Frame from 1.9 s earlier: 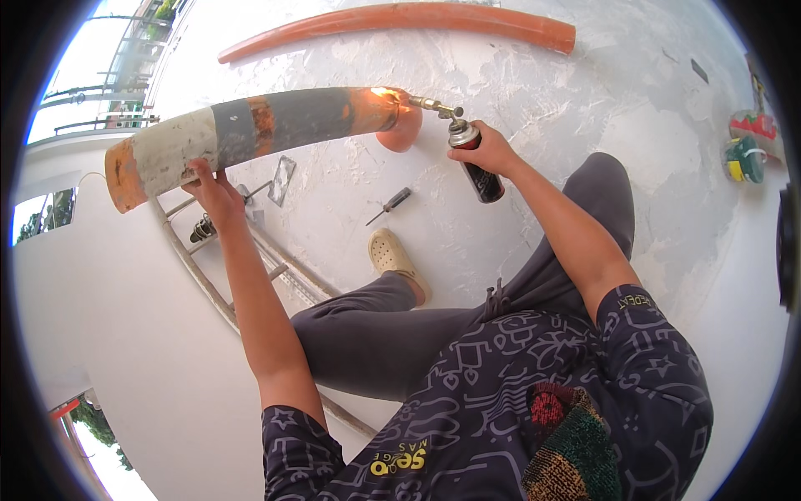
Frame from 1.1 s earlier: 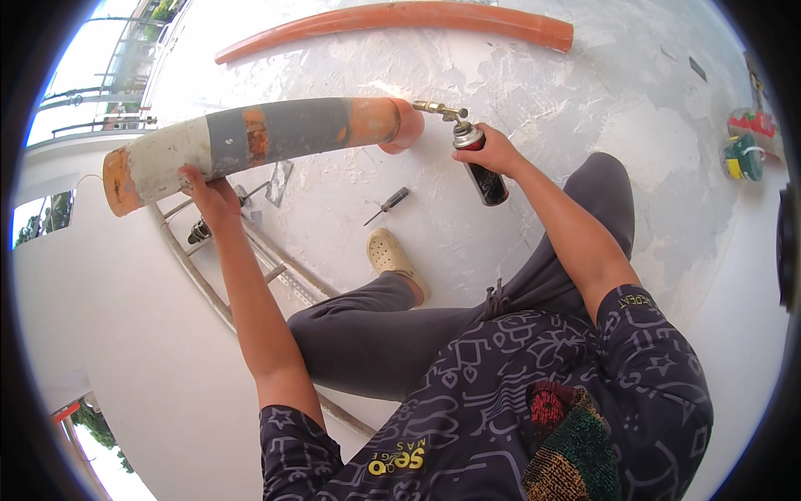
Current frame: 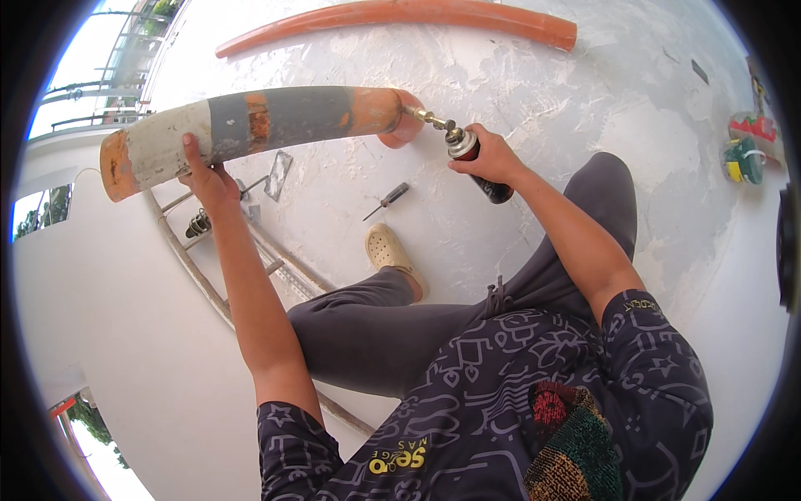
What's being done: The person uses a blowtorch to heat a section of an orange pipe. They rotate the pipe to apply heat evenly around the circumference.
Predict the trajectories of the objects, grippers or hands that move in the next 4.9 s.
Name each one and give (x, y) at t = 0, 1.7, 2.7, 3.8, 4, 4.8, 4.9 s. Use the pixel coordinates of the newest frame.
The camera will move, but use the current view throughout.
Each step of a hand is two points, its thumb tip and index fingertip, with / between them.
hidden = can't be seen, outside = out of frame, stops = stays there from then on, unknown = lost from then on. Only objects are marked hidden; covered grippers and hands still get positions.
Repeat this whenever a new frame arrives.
paint-stained orange pipe with elbow fitting: (258, 120) (251, 132) stops
blowtorch with black gas canister: (471, 153) (476, 155) (485, 161) (477, 170) stops
left hand: (189, 135)/(180, 147) (176, 152)/(178, 142) (191, 128)/(184, 155) stops
right hand: (452, 167)/(464, 138) (457, 163)/(470, 137) (471, 175)/(476, 147) (464, 185)/(469, 157) (463, 186)/(468, 158) (462, 191)/(463, 165) (461, 191)/(463, 165)

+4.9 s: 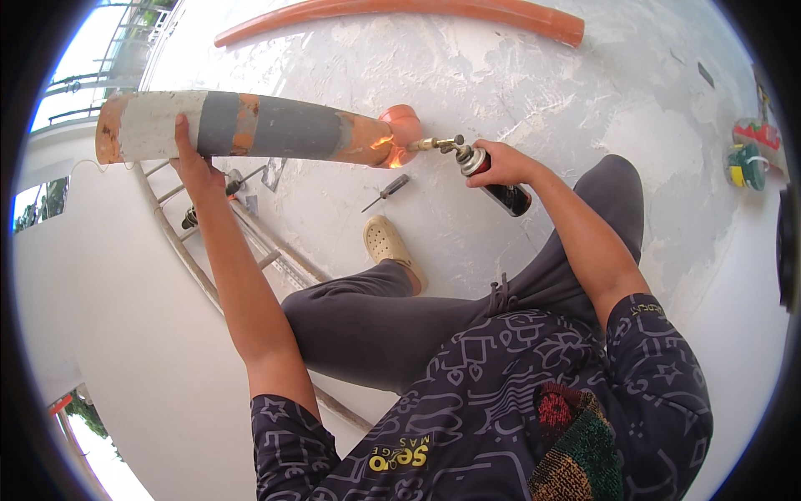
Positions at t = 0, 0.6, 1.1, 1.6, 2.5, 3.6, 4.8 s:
paint-stained orange pipe with elbow fitting: (247, 125) (245, 129) (247, 134) (244, 135) (253, 131) (253, 133) (263, 173)
blowtorch with black gas canister: (482, 169) (477, 165) (476, 180) (480, 173) (473, 172) (471, 174) (440, 199)
left hand: (183, 114)/(176, 125) (183, 121)/(173, 132) (184, 126)/(176, 136) (180, 127)/(180, 136) (186, 121)/(176, 139) (186, 122)/(177, 140) (194, 178)/(172, 175)
right hand: (470, 186)/(471, 158) (463, 180)/(465, 149) (465, 198)/(464, 167) (469, 190)/(469, 157) (460, 186)/(463, 155) (458, 188)/(463, 158) (426, 212)/(434, 185)

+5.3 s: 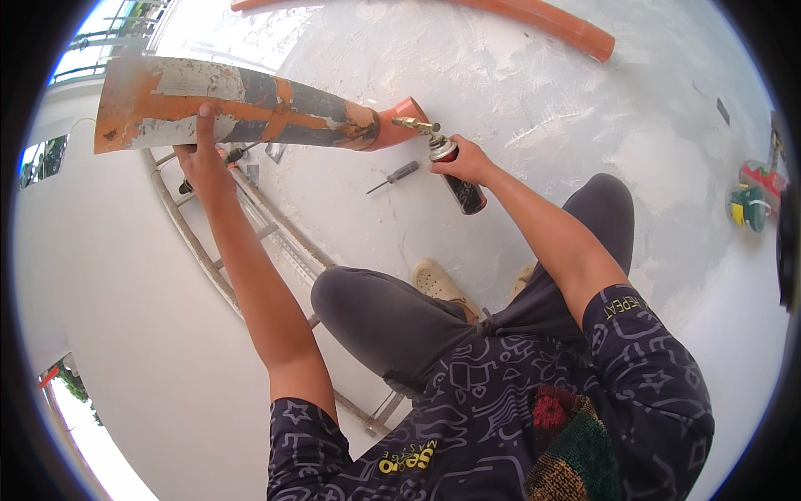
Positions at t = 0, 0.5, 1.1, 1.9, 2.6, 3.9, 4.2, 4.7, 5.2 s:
paint-stained orange pipe with elbow fitting: (275, 110) (240, 129) (279, 116) (287, 72) (298, 111) (285, 137) (288, 158) (312, 166) (307, 188)
blowtorch with black gas canister: (451, 163) (427, 170) (449, 176) (455, 141) (461, 171) (457, 156) (453, 144) (469, 145) (468, 163)
left hand: (203, 94)/(185, 105) (183, 124)/(164, 128) (227, 98)/(189, 116) (241, 59)/(177, 82) (258, 88)/(198, 118) (227, 160)/(179, 173) (233, 194)/(205, 190) (264, 216)/(229, 205) (256, 235)/(222, 231)
right hand: (430, 167)/(444, 143) (406, 185)/(422, 158) (432, 189)/(442, 161) (439, 151)/(452, 130) (450, 184)/(457, 155) (442, 168)/(452, 141) (441, 155)/(448, 130) (458, 155)/(461, 131) (457, 177)/(461, 148)

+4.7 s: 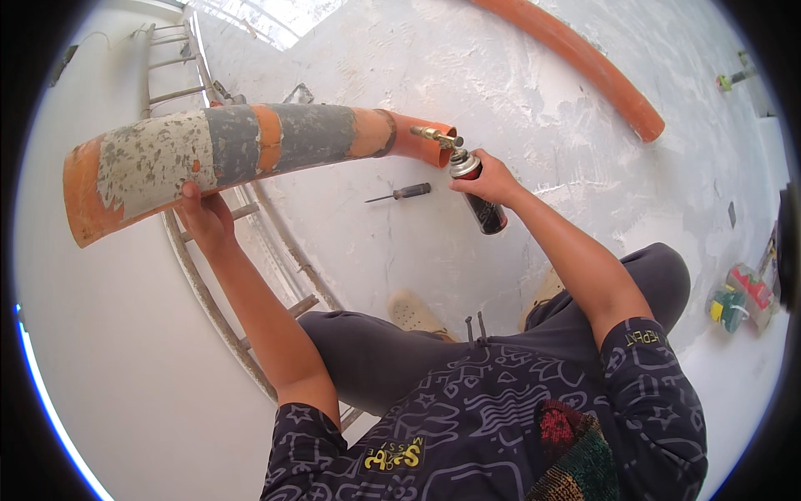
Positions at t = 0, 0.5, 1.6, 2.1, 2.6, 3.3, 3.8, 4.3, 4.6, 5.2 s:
paint-stained orange pipe with elbow fitting: (269, 140) (256, 163) (258, 166) (265, 171) (257, 162) (256, 171) (254, 169) (253, 177) stops
blowtorch with black gas canister: (471, 178) (460, 199) (463, 194) (473, 191) (458, 204) (449, 214) (444, 216) (442, 220) (445, 214) (442, 214)
left hand: (188, 181)/(176, 154) (179, 198)/(161, 179) (183, 221)/(168, 182) (187, 237)/(174, 188) (181, 201)/(164, 176) (185, 200)/(169, 188) (185, 190)/(178, 186) (187, 191)/(181, 188) stops
right hand: (453, 185)/(469, 159) (440, 210)/(460, 179) (443, 204)/(462, 175) (453, 201)/(473, 169) (441, 218)/(457, 186) (436, 229)/(446, 199) stops

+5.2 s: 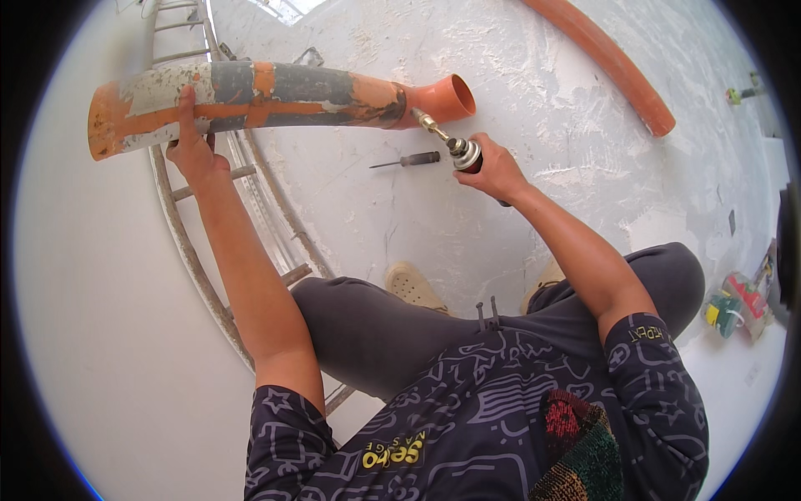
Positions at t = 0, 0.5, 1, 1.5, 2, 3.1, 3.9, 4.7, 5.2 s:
paint-stained orange pipe with elbow fitting: (263, 94) (263, 94) (268, 81) (298, 53) (319, 39) (264, 61) (254, 79) stops
blowtorch with black gas canister: (471, 159) (458, 176) (487, 153) (518, 145) (538, 138) (520, 139) (490, 148) (492, 143) (498, 148)
left hand: (189, 90)/(181, 107) (193, 85)/(184, 105) (193, 80)/(171, 97) (200, 79)/(192, 53) (208, 72)/(209, 37) (168, 91)/(160, 70) (164, 120)/(157, 88) stops
right hand: (458, 174)/(470, 145) (452, 192)/(461, 160) (472, 167)/(485, 138) (501, 155)/(514, 127) (524, 145)/(534, 119) (509, 153)/(513, 121) (482, 166)/(489, 133) stops

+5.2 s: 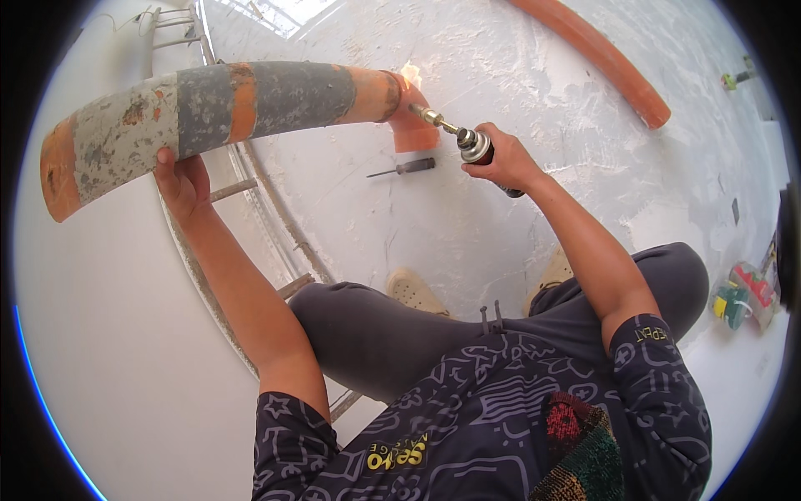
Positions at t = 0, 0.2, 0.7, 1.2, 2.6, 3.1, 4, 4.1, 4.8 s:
paint-stained orange pipe with elbow fitting: (243, 101) (244, 101) (243, 103) (245, 101) (245, 95) (247, 94) (235, 109) (232, 112) (245, 80)
blowtorch with black gas canister: (481, 152) (482, 150) (485, 147) (489, 145) (474, 161) (463, 161) (486, 147) (489, 147) (494, 132)
left hand: (161, 149)/(156, 116) (161, 149)/(157, 116) (161, 153)/(157, 117) (160, 156)/(157, 115) (166, 134)/(158, 109) (165, 127)/(156, 104) (152, 173)/(154, 127) (151, 171)/(156, 127) (148, 134)/(146, 95)

